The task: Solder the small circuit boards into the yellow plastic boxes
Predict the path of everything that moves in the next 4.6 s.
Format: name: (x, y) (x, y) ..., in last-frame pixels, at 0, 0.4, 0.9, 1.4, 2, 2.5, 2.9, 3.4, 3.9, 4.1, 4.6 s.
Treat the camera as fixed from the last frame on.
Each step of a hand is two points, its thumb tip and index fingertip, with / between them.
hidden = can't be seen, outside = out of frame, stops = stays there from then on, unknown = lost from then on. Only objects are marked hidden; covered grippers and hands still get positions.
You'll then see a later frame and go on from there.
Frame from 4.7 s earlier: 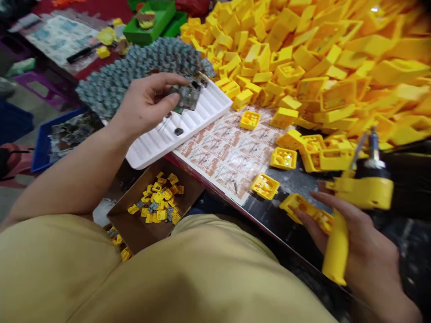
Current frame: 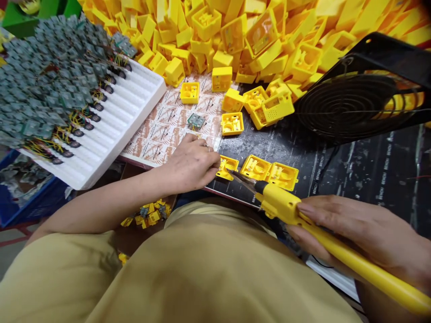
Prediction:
yellow soldering gun: (300, 218) (285, 215) (314, 187) (342, 160) (297, 158) (261, 159) (265, 156) (286, 179) (319, 216) (308, 213) (316, 218)
yellow plastic box: (228, 168) (228, 168) (228, 168) (228, 168) (229, 173) (216, 177) stops
yellow plastic box: (256, 168) (256, 168) (256, 168) (256, 168) (255, 169) (238, 167) (237, 164) (241, 168) stops
yellow plastic box: (283, 176) (283, 176) (283, 176) (283, 176) (277, 177) (263, 175) (254, 173) (268, 175) stops
left hand: (214, 166)/(210, 170) (214, 165)/(211, 168) (215, 165)/(210, 168) (215, 166)/(210, 168) (228, 180)/(243, 160) (186, 127)/(190, 122) (214, 126)/(217, 135) (224, 158)/(223, 163) (226, 158)/(222, 163) stops
right hand: (292, 218)/(291, 210) (273, 213)/(284, 217) unknown

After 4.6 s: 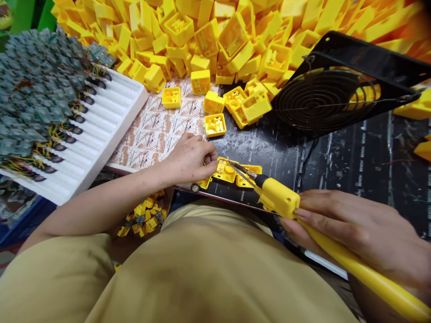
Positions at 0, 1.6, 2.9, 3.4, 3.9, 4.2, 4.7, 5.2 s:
yellow soldering gun: (296, 213) (296, 217) hidden hidden (253, 160) (248, 165) (249, 159) (279, 161)
yellow plastic box: (226, 170) (226, 170) (226, 170) (234, 177) (177, 152) stops
yellow plastic box: (250, 175) (250, 175) (250, 175) (239, 173) (228, 172) (229, 170) (230, 167) (247, 173)
small wired circuit board: hidden hidden hidden (184, 173) (146, 151) stops
bunch of wired circuit boards: hidden hidden hidden hidden hidden (69, 57) (165, 97) (167, 98)
small wired circuit board: hidden hidden hidden hidden hidden hidden (154, 39) (189, 99)
left hand: (214, 161)/(210, 165) (212, 169)/(209, 172) (212, 170)/(210, 171) (232, 187)/(240, 167) (107, 94)/(84, 60) (56, 44)/(43, 27) (162, 16)/(152, 46) (181, 100)/(197, 80)
right hand: (290, 215)/(297, 220) (289, 225)/(293, 214) unknown

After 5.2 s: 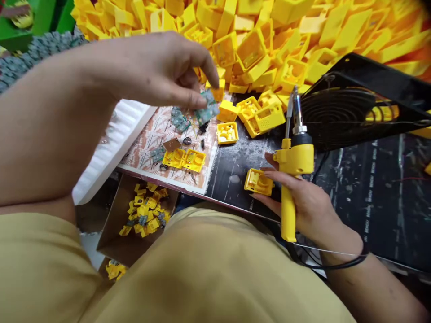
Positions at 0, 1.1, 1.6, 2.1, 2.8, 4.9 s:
yellow soldering gun: (292, 172) (301, 181) (307, 205) (315, 238) hidden (314, 230)
yellow plastic box: (259, 182) (260, 184) (240, 179) stops
small wired circuit board: (207, 108) (226, 165) hidden hidden hidden hidden
left hand: (199, 108)/(215, 89) (235, 156)/(230, 158) (222, 177)/(223, 179) (223, 178)/(221, 180) (224, 178)/(221, 180) (230, 168)/(227, 172)
right hand: (257, 194)/(261, 174) (262, 199)/(271, 180) unknown

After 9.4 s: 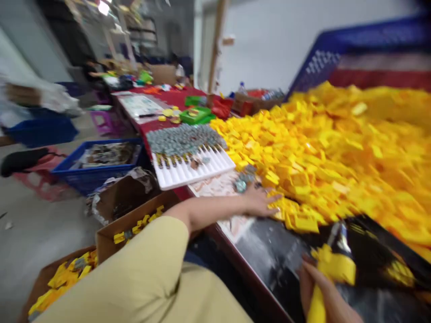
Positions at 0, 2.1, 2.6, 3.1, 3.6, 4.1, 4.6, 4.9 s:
yellow soldering gun: hidden (326, 273) (301, 248) (311, 244) (297, 223) (318, 221) (300, 220) (310, 238)
yellow plastic box: hidden (297, 263) (283, 251) (287, 249) (284, 247) (281, 244) (281, 244) (286, 249)
bunch of wired circuit boards: (244, 179) (252, 186) (258, 185) stops
small wired circuit board: hidden hidden (268, 166) (255, 187) (262, 211) (287, 213) (273, 210) (254, 210)
left hand: (278, 212)/(279, 197) (260, 207)/(260, 204) (273, 147)/(269, 146) (270, 171)/(267, 168) (285, 188)/(285, 190) (258, 187)/(258, 183) (278, 214)/(284, 214) (271, 207)/(274, 215)

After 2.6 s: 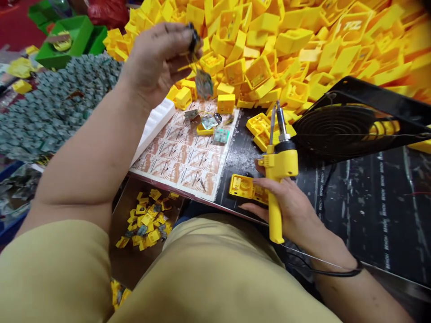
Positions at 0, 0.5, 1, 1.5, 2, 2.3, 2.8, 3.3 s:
yellow soldering gun: (277, 175) (288, 167) (268, 159) (294, 138) (270, 151) (288, 168) (322, 197) (322, 235)
small wired circuit board: (204, 85) (204, 130) (221, 166) (253, 147) (236, 153) (214, 164) hidden hidden
left hand: (191, 38)/(186, 40) (212, 93)/(207, 90) (238, 113)/(240, 115) (208, 128)/(207, 121) (243, 155)/(250, 147) (232, 149)/(239, 156) (227, 174)/(228, 176) (227, 175)/(227, 176)
right hand: (248, 203)/(254, 183) (245, 198)/(256, 175) (228, 180)/(250, 161) (248, 158)/(269, 138) (233, 169)/(250, 150) (242, 193)/(258, 174) (281, 206)/(290, 203) (309, 236)/(323, 215)

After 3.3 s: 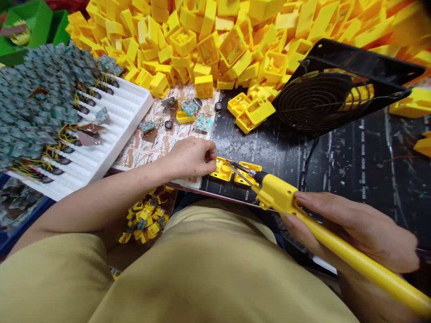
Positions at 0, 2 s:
left hand: (210, 163)/(211, 163) (208, 171)/(209, 172)
right hand: (284, 210)/(292, 188) (288, 216)/(288, 208)

